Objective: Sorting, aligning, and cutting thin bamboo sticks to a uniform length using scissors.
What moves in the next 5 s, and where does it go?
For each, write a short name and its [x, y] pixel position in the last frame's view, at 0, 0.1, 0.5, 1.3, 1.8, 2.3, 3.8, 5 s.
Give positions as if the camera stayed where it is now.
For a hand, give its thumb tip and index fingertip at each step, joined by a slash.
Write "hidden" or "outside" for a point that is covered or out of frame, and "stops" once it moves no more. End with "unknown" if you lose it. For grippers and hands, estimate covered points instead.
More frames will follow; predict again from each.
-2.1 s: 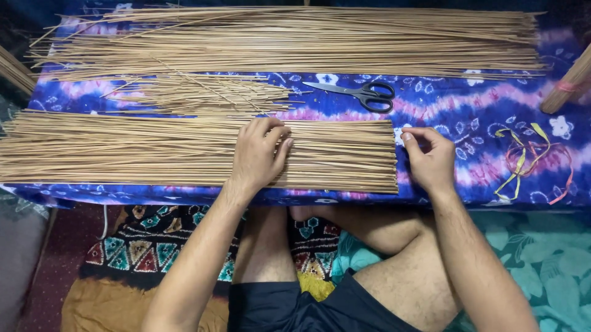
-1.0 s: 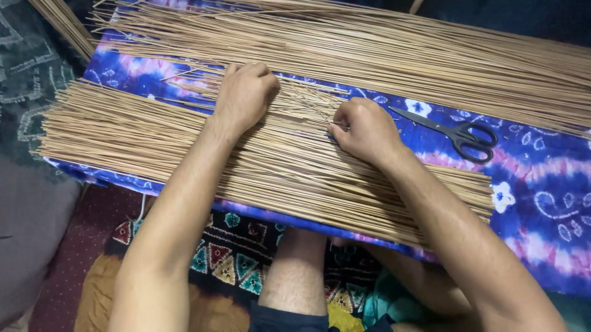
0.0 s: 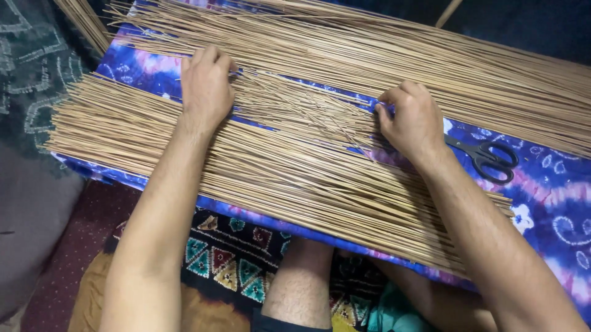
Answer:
long thin bamboo sticks: hidden [342, 89] [352, 87] [395, 191] [374, 232] [325, 210] [301, 188] [300, 185]
left hand: [219, 78]/[230, 70] [245, 82]/[256, 73] [303, 83]/[317, 80] [333, 190]/[335, 188] [408, 243]/[411, 243] [356, 219]/[361, 217] [382, 214]/[388, 203] [382, 202]/[384, 201]
right hand: [383, 106]/[386, 104] [392, 100]/[392, 97] [396, 94]/[395, 94] [466, 201]/[465, 198] [428, 251]/[425, 246] [484, 246]/[488, 242] [518, 239]/[520, 234] [516, 243]/[519, 238]

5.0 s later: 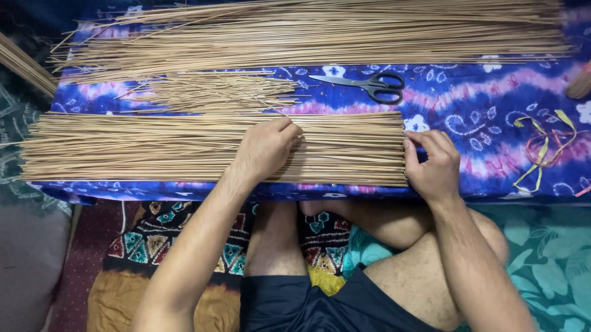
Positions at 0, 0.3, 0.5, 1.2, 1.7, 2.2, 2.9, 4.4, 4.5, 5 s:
long thin bamboo sticks: [222, 138] [221, 138] [221, 135] [212, 153] [211, 154] [213, 155] [214, 155] [189, 167] [192, 153] [205, 191]
left hand: [296, 139]/[294, 136] [297, 136]/[294, 135] [296, 139]/[296, 135] [299, 148]/[312, 145] [305, 145]/[313, 146] [311, 146]/[313, 148] [311, 148]/[311, 145] [318, 165]/[322, 164] [307, 170]/[306, 164] [254, 187]/[250, 168]
right hand: [407, 140]/[405, 135] [406, 140]/[404, 135] [404, 141]/[401, 139] [426, 137]/[434, 126] [428, 136]/[434, 127] [426, 138]/[434, 125] [423, 142]/[433, 126] [348, 168]/[343, 170] [358, 159]/[348, 157] [356, 178]/[350, 178]

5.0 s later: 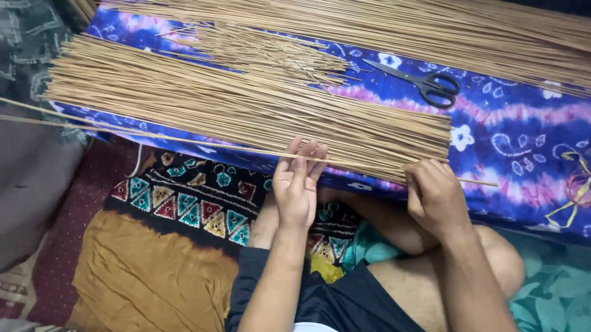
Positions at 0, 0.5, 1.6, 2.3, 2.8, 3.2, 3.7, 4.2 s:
long thin bamboo sticks: [249, 150] [283, 157] [382, 190] [380, 193] [383, 199] [375, 199] [369, 175] [369, 167]
left hand: [301, 158]/[299, 138] [340, 166]/[340, 157] [316, 161]/[315, 151] [325, 164]/[323, 150] [326, 166]/[326, 152] [319, 165]/[322, 152] [333, 116]/[342, 106] [343, 89]/[352, 82]
right hand: [409, 174]/[402, 173] [403, 181]/[390, 175] [387, 197]/[379, 191] [371, 196]/[365, 194] [368, 198]/[362, 196] [370, 203]/[366, 203] [398, 210]/[383, 219] [414, 169]/[412, 178]

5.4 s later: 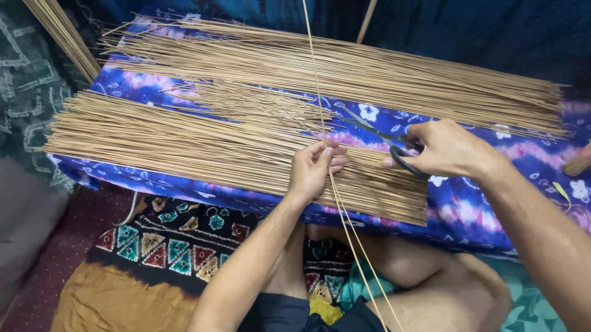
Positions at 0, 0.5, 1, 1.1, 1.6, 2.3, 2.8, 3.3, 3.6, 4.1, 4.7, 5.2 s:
black-handled scissors: [388, 139] [367, 150] [365, 150] [365, 150] [371, 145] [386, 133] stops
long thin bamboo sticks: [336, 196] [339, 198] [340, 202] [340, 203] [362, 251] [363, 238] [378, 199] [411, 196] [406, 205] [356, 182] [288, 178] [241, 177]
left hand: [331, 152]/[337, 144] [335, 153]/[344, 151] [338, 158]/[347, 152] [338, 158]/[347, 152] [341, 157]/[351, 149] [321, 138]/[328, 131] [271, 124]/[276, 115] [259, 133]/[220, 116] [347, 189]/[347, 189] [295, 171]/[299, 172] [312, 182]/[314, 182] [349, 195]/[349, 191]
right hand: [383, 168]/[416, 160] [381, 176]/[403, 158] [380, 174]/[404, 158] [381, 173]/[404, 159] [387, 160]/[401, 151] [404, 134]/[403, 127] [367, 192]/[358, 201] [385, 184]/[382, 187] [364, 196]/[362, 197] [403, 194]/[402, 196] [399, 201]/[399, 200] [370, 196]/[375, 198]

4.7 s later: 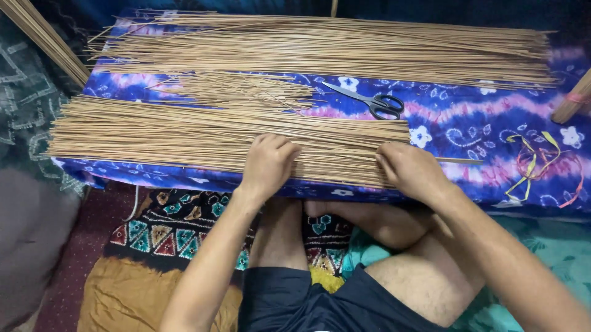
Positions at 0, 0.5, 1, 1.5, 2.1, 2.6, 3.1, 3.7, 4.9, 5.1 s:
long thin bamboo sticks: [272, 150] [224, 152] [219, 138] [236, 125] [241, 125] hidden hidden hidden hidden hidden
left hand: [296, 151]/[298, 151] [330, 157]/[330, 153] [316, 138]/[317, 139] [338, 135]/[336, 135] [335, 140]/[331, 139] [324, 141]/[323, 127] [314, 147]/[306, 124] stops
right hand: [383, 159]/[384, 159] [351, 156]/[356, 158] [408, 147]/[403, 144] [421, 149]/[417, 146] [418, 149]/[415, 146] [412, 158]/[417, 143] [389, 171]/[422, 136] [389, 176]/[420, 144] [391, 193]/[430, 155] [386, 198]/[424, 157]

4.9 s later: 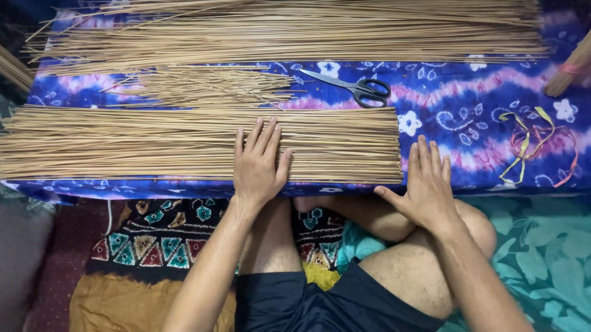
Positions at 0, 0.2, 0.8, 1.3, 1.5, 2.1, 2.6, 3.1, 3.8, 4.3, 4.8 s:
left hand: [291, 150]/[279, 126] [290, 151]/[279, 126] [292, 152]/[279, 128] [288, 142]/[275, 118] [291, 144]/[277, 119] [320, 179]/[306, 124] [318, 172]/[308, 126] [334, 163]/[322, 116] [337, 163]/[320, 114] [338, 161]/[319, 113] [326, 123]/[319, 98]
right hand: [377, 191]/[415, 147] [372, 197]/[409, 150] [374, 197]/[410, 150] [331, 174]/[364, 115] [318, 168]/[340, 112] [317, 167]/[338, 114] [326, 154]/[339, 119] [327, 153]/[343, 114] [381, 124]/[396, 98] [409, 107]/[410, 88] [347, 73]/[349, 66]

